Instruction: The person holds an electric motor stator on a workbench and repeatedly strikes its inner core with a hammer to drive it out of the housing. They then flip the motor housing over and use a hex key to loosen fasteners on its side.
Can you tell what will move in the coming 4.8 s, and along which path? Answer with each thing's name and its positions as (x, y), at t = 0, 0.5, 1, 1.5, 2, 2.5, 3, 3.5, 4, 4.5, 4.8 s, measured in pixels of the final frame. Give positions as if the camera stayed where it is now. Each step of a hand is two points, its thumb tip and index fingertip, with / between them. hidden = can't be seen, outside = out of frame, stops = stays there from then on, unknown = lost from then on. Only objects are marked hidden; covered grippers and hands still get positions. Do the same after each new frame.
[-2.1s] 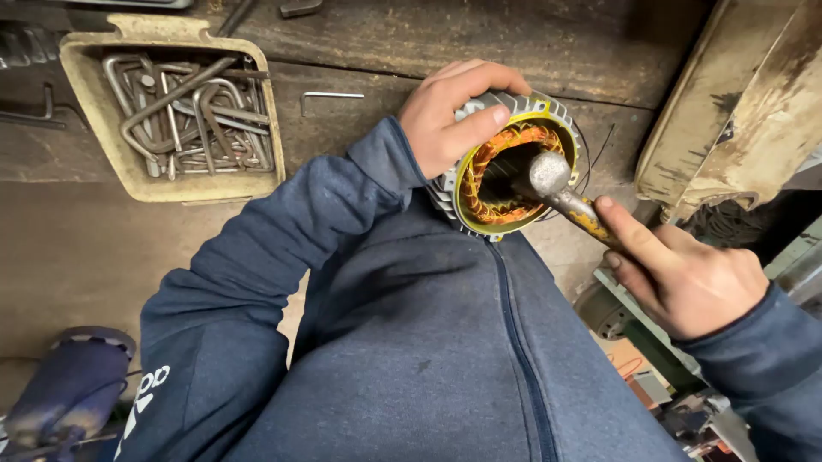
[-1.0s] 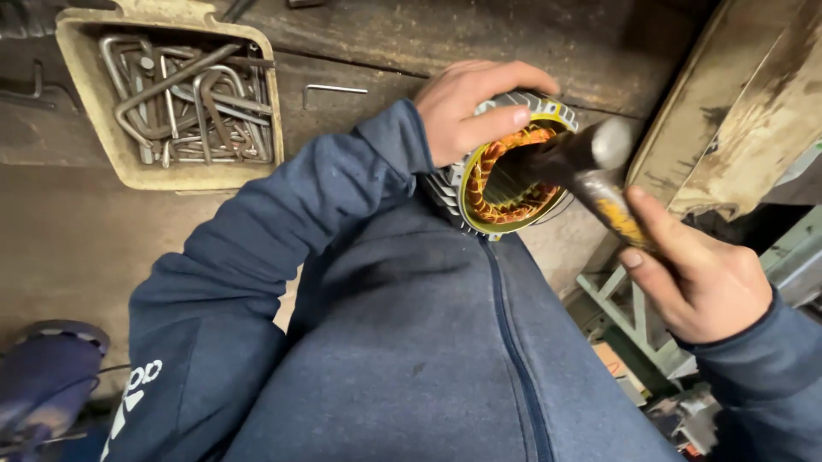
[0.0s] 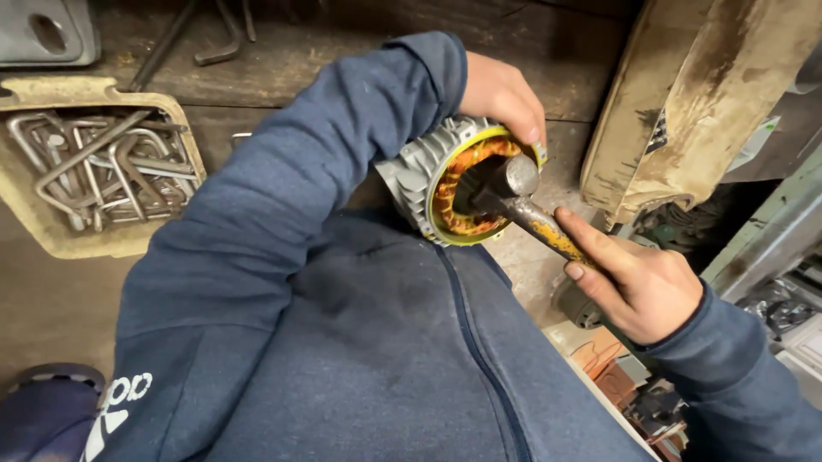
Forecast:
finned motor stator with copper windings: (462, 177) (473, 176) (468, 180) (472, 180) (476, 180) (473, 183) (475, 183) (471, 184) (480, 180) (479, 171) (482, 162)
hammer with worn yellow handle: (536, 221) (537, 219) (545, 219) (535, 222) (532, 222) (557, 221) (534, 224) (535, 228) (556, 221) (575, 224) (551, 215)
left hand: (530, 142)/(537, 153) (493, 156)/(513, 123) (487, 146)/(512, 127) (487, 145)/(510, 126) (488, 147)/(514, 127) (488, 148)/(511, 127) (487, 148)/(514, 127) (486, 148)/(511, 128) (446, 190)/(466, 114) (478, 143)/(509, 85) (479, 135)/(515, 78)
right hand: (575, 273)/(565, 212) (575, 271)/(566, 211) (575, 271)/(572, 211) (568, 274)/(562, 214) (567, 277)/(556, 212) (582, 274)/(584, 213) (561, 275)/(557, 211) (566, 280)/(562, 220) (579, 271)/(585, 214) (594, 275)/(603, 217) (575, 267)/(580, 207)

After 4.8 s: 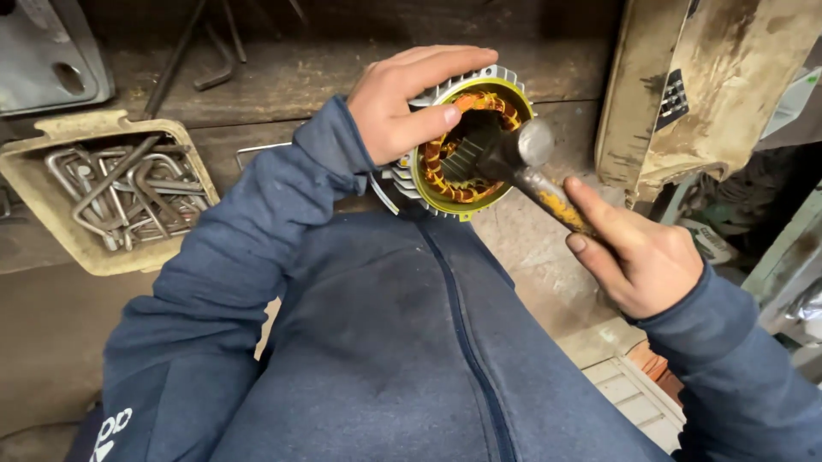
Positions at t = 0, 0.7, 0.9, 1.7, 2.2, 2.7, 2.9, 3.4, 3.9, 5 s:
finned motor stator with copper windings: (460, 145) (464, 139) (462, 138) (460, 140) (463, 140) (453, 147) (451, 151) (461, 155) (462, 161) (459, 162)
hammer with worn yellow handle: (545, 194) (530, 189) (533, 188) (543, 179) (527, 187) (550, 181) (531, 197) (514, 208) (529, 200) (535, 208)
left hand: (453, 117)/(482, 56) (453, 123)/(483, 58) (452, 117)/(480, 53) (454, 116)/(481, 56) (453, 118)/(485, 57) (453, 118)/(490, 62) (462, 115)/(505, 78) (479, 124)/(521, 97) (480, 129)/(521, 102) (480, 131)/(520, 103)
right hand: (575, 245)/(573, 182) (561, 238)/(552, 171) (567, 240)/(559, 178) (573, 232)/(568, 166) (563, 242)/(555, 178) (579, 234)/(580, 170) (568, 249)/(559, 186) (552, 256)/(538, 200) (562, 252)/(556, 193) (563, 257)/(558, 197)

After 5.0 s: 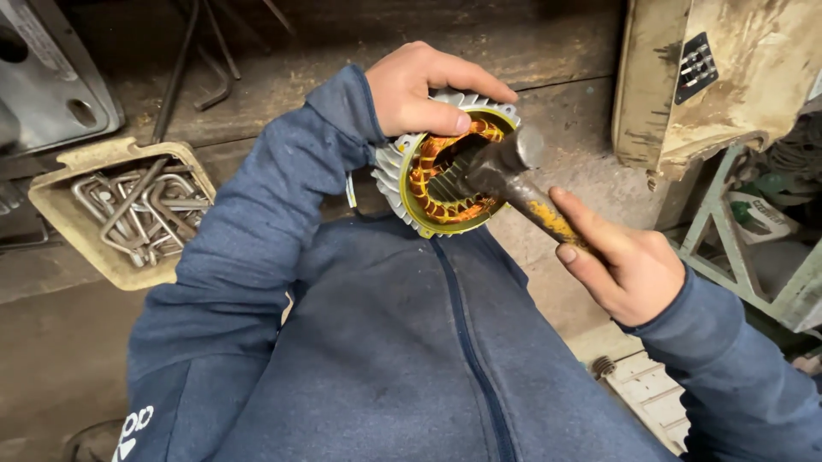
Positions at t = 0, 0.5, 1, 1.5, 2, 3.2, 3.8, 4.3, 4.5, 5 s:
hammer with worn yellow handle: (533, 203) (521, 206) (559, 205) (519, 215) (541, 209) (530, 201) (528, 203) (544, 203) (536, 203) (532, 209)
left hand: (465, 129)/(506, 97) (467, 129)/(507, 99) (439, 158)/(439, 97) (432, 144)/(450, 106) (437, 132)/(463, 102) (450, 116)/(476, 94) (455, 113)/(479, 92) (456, 112)/(481, 81) (458, 107)/(485, 78) (463, 106)/(491, 79)
right hand: (565, 252)/(557, 190) (554, 251)/(543, 191) (580, 249)/(580, 189) (552, 263)/(544, 207) (569, 256)/(566, 196) (560, 250)/(554, 191) (561, 254)/(555, 195) (568, 249)/(566, 192) (562, 251)/(558, 195) (557, 255)/(555, 198)

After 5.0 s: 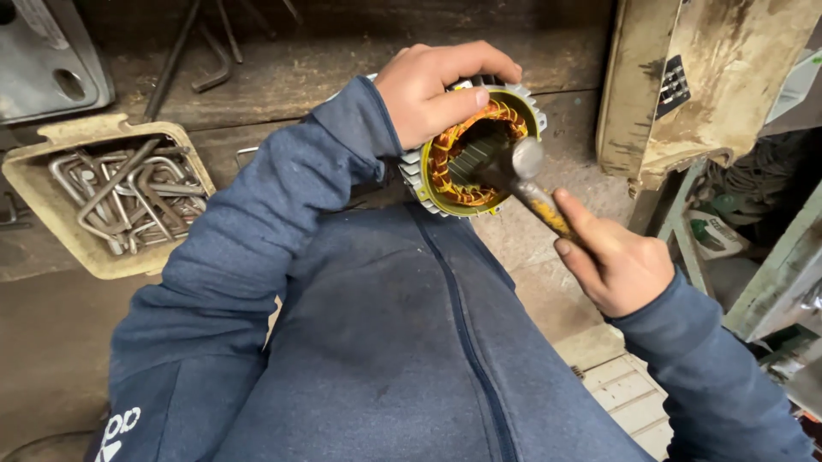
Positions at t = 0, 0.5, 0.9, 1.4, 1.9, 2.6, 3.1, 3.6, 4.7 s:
hammer with worn yellow handle: (538, 203) (552, 199) (545, 193) (550, 187) (541, 182) (552, 186) (549, 191) (539, 184) (552, 173)
left hand: (483, 97)/(510, 72) (483, 94)/(511, 70) (486, 94)/(514, 72) (496, 85)/(522, 72) (498, 87)/(527, 73) (450, 140)/(454, 66) (451, 134)/(467, 60) (450, 127)/(486, 58) (457, 120)/(499, 57)
right hand: (560, 248)/(561, 192) (574, 246)/(577, 191) (569, 243)/(568, 184) (571, 235)/(573, 176) (575, 235)/(569, 174) (580, 236)/(579, 174) (580, 241)/(577, 182) (570, 236)/(567, 174) (580, 225)/(578, 159)

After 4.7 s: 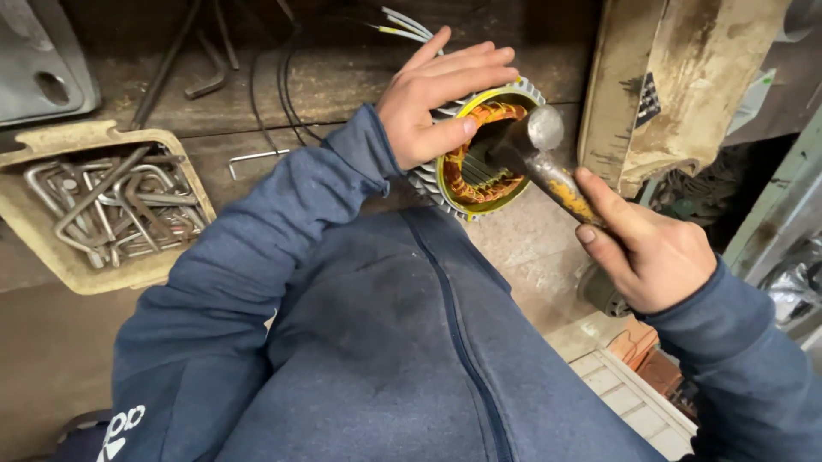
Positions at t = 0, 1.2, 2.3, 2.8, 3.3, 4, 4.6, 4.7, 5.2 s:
finned motor stator with copper windings: (478, 146) (479, 141) (485, 141) (483, 140) (488, 141) (487, 143) (485, 135) (484, 140) (488, 168)
hammer with worn yellow handle: (556, 184) (560, 182) (564, 184) (553, 189) (577, 187) (555, 187) (606, 185) (591, 188) (557, 220)
left hand: (465, 131)/(507, 72) (473, 122)/(515, 66) (466, 136)/(487, 68) (467, 131)/(487, 66) (470, 135)/(490, 66) (469, 137)/(490, 68) (499, 96)/(541, 71) (509, 101)/(550, 87) (537, 141)/(556, 151)
right hand: (583, 233)/(582, 170) (584, 233)/(585, 170) (593, 234)/(589, 172) (586, 240)/(581, 180) (599, 236)/(603, 177) (585, 234)/(581, 175) (620, 232)/(633, 172) (613, 237)/(623, 179) (584, 253)/(579, 211)

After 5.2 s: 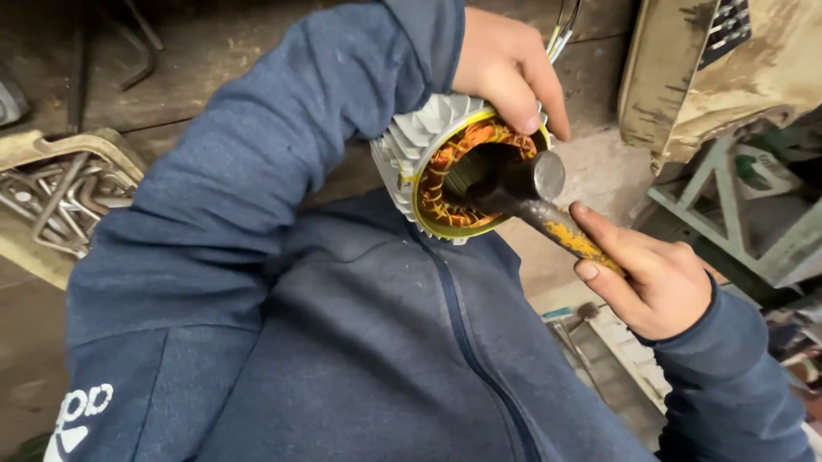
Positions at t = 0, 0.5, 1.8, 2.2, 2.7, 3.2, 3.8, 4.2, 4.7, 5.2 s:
finned motor stator with copper windings: (462, 164) (506, 162) (502, 167) (500, 167) (498, 168) (501, 167) (501, 167) (500, 166) (503, 162) (503, 129)
hammer with worn yellow handle: (554, 223) (547, 215) (549, 219) (537, 219) (561, 215) (536, 216) (531, 212) (553, 212) (531, 212) (592, 127)
left hand: (523, 131)/(556, 137) (466, 191)/(479, 112) (455, 170)/(472, 108) (455, 168)/(473, 107) (453, 167)/(473, 107) (455, 170)/(476, 109) (457, 168)/(478, 107) (453, 168)/(473, 106) (455, 166)/(478, 103) (454, 154)/(465, 109)
right hand: (583, 267)/(582, 214) (577, 255)/(569, 203) (588, 261)/(577, 206) (573, 265)/(561, 206) (593, 264)/(586, 201) (575, 269)/(565, 206) (563, 266)/(555, 200) (587, 266)/(582, 202) (566, 267)/(560, 204) (585, 175)/(584, 137)

